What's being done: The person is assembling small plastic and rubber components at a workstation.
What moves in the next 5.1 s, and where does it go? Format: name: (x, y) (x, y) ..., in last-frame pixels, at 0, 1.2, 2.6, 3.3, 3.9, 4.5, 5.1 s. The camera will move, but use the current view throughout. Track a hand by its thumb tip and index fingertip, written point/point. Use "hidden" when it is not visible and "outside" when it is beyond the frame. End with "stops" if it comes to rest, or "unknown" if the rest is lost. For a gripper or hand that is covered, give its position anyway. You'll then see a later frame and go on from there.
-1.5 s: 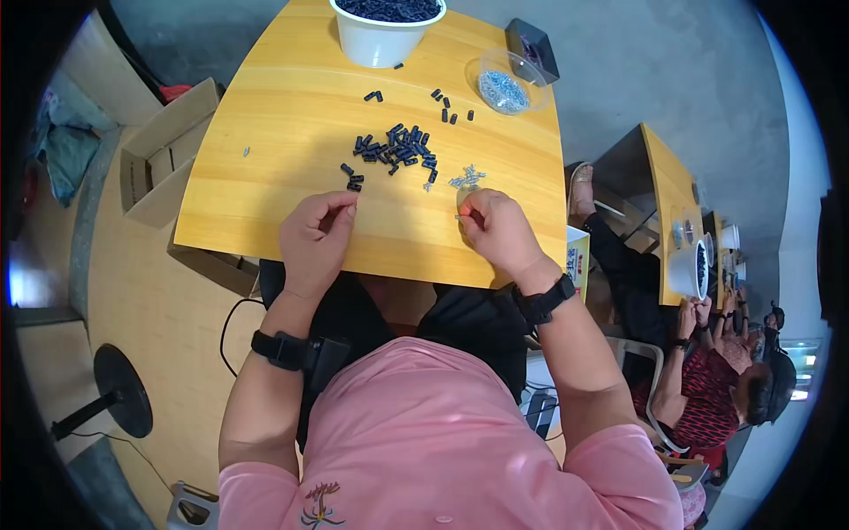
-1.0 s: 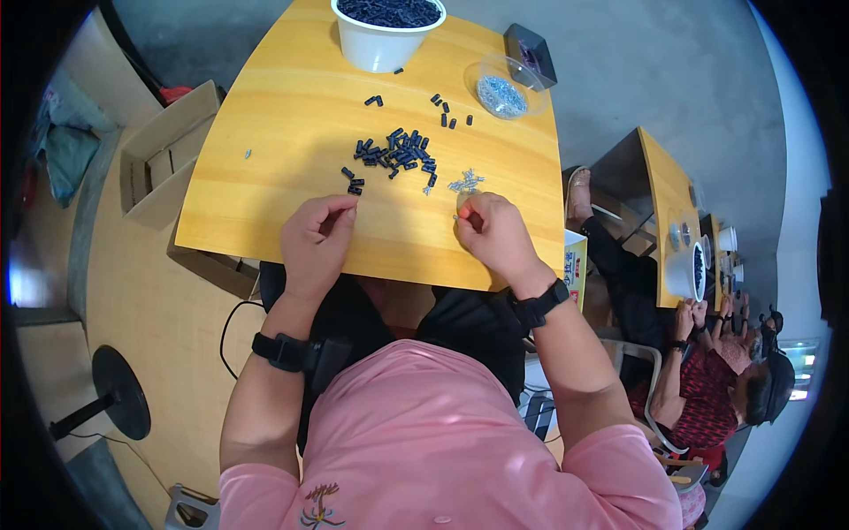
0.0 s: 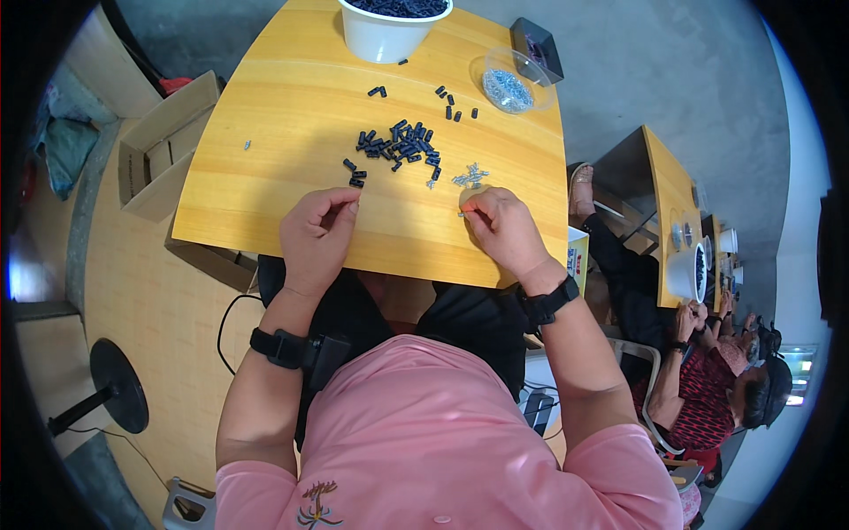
small tangled metal springs: (462, 213) (465, 209) (454, 207) (441, 222) (466, 237) stops
left hand: (354, 205)/(354, 196) (354, 205)/(354, 196) (351, 203)/(354, 195) (434, 229)/(441, 212) (460, 246)/(472, 224) (466, 246)/(477, 228) (465, 247)/(468, 231)
right hand: (474, 214)/(473, 211) (472, 211)/(472, 210) (462, 212)/(468, 213) (447, 229)/(451, 220) (470, 241)/(469, 236) stops

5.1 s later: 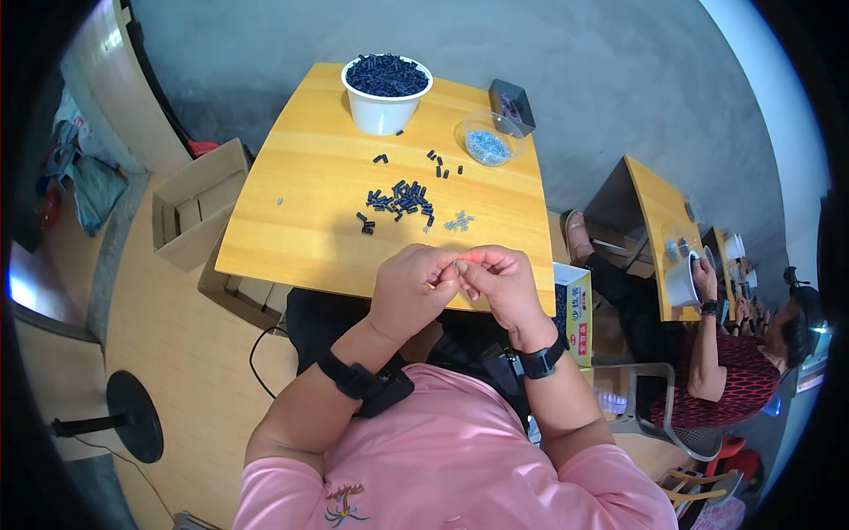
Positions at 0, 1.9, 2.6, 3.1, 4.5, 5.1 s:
small tangled metal springs: (456, 262) (438, 272) stops
left hand: (451, 270)/(452, 257) (433, 269)/(441, 262) (433, 269)/(440, 261) (433, 267)/(437, 264) (438, 276)/(446, 277) (441, 272)/(445, 278)
right hand: (461, 267)/(455, 262) (450, 281)/(451, 273) stops

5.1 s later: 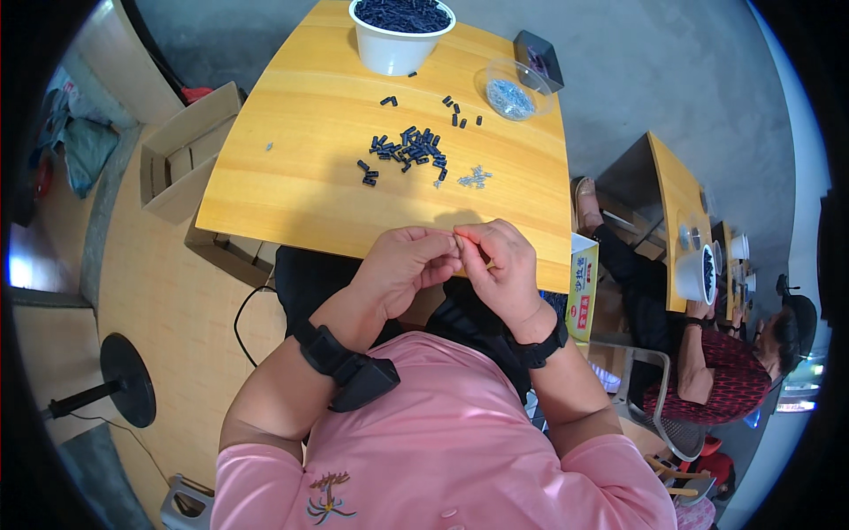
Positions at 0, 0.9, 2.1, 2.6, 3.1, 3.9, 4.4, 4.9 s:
small tangled metal springs: (456, 237) (461, 250) (462, 268) (456, 256) (453, 244) stops
left hand: (453, 237)/(456, 243) (457, 252)/(455, 253) (455, 271)/(452, 271) (452, 257)/(449, 258) (448, 249)/(446, 248) (451, 248)/(447, 248) (452, 240)/(450, 238) (455, 245)/(455, 243)
right hand: (465, 242)/(464, 234) (473, 256)/(473, 247) (473, 273)/(479, 271) (466, 263)/(474, 262) (457, 250)/(462, 249) (463, 238)/(460, 246) (463, 250)/(461, 233) (462, 250)/(459, 236)

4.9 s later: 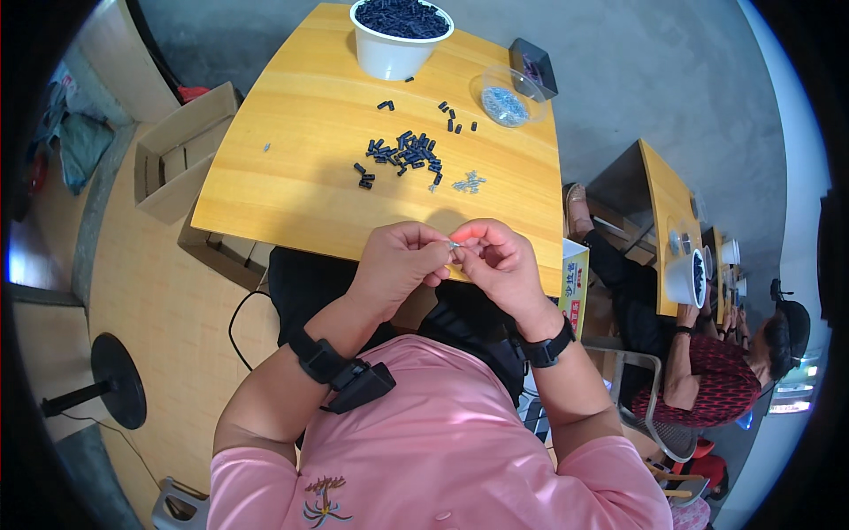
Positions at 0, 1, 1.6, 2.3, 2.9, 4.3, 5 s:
left hand: (449, 247)/(449, 246) (453, 264)/(448, 261) (440, 262)/(434, 256) (441, 257)/(434, 251) (438, 255)/(431, 250) (441, 232)/(446, 232) (449, 246)/(447, 234)
right hand: (456, 252)/(453, 239) (469, 264)/(472, 263) (450, 261)/(456, 266) (452, 253)/(456, 251) (449, 258)/(457, 259) (458, 235)/(460, 230) (461, 244)/(464, 238)

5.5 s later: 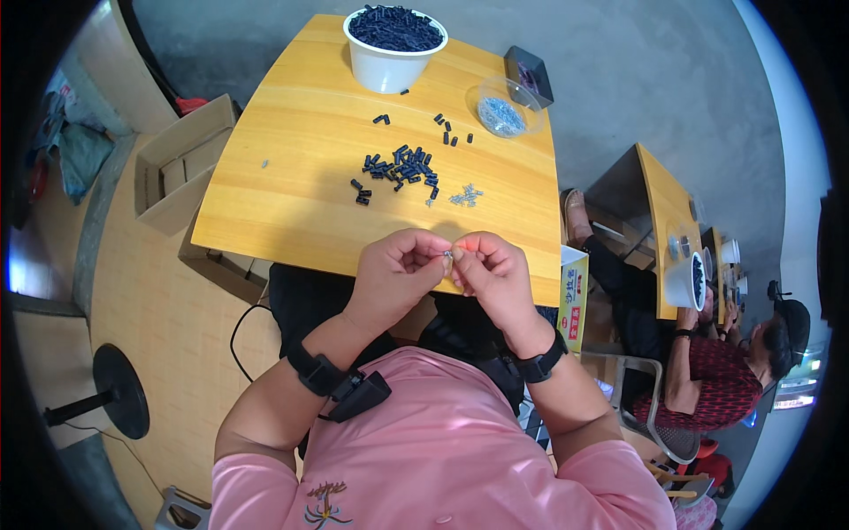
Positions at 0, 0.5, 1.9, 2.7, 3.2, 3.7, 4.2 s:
small tangled metal springs: (448, 254) (449, 252) (447, 251) (447, 248) (434, 243) (432, 248) (430, 255)
left hand: (447, 261)/(449, 247) (447, 259)/(447, 246) (441, 260)/(440, 248) (439, 261)/(444, 244) (429, 244)/(429, 243) (423, 240)/(430, 251) (424, 254)/(429, 259)
right hand: (456, 252)/(451, 256) (454, 249)/(452, 251) (452, 257)/(452, 252) (451, 254)/(448, 246) (442, 247)/(445, 239) (443, 264)/(442, 244) (442, 267)/(439, 251)

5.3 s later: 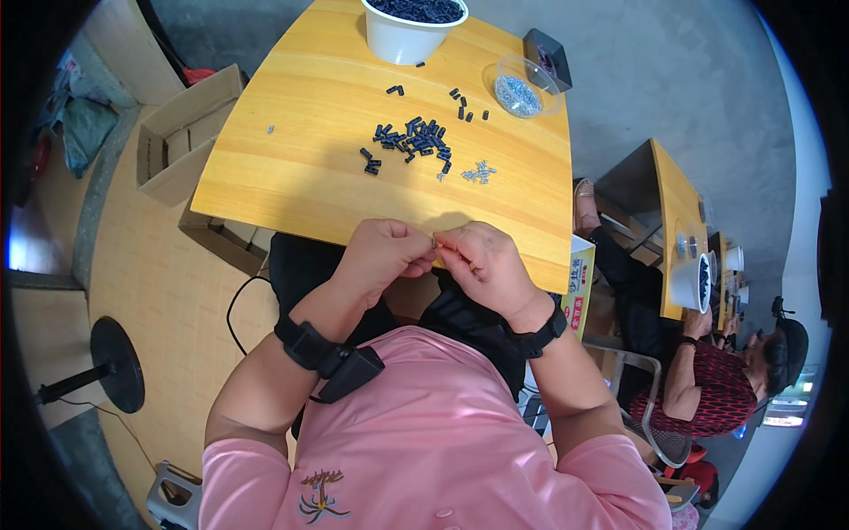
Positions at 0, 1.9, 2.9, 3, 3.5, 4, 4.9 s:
left hand: (430, 238)/(432, 247) (426, 222)/(425, 221) (386, 200)/(386, 195) (360, 181)/(358, 176) (371, 183)/(373, 171) (380, 198)/(380, 189) (380, 205)/(380, 198)
right hand: (446, 253)/(444, 240) (458, 225)/(457, 218) (447, 218)/(451, 217) (452, 216)/(456, 217) (453, 216)/(455, 214) (454, 217)/(455, 214) (469, 227)/(469, 216)

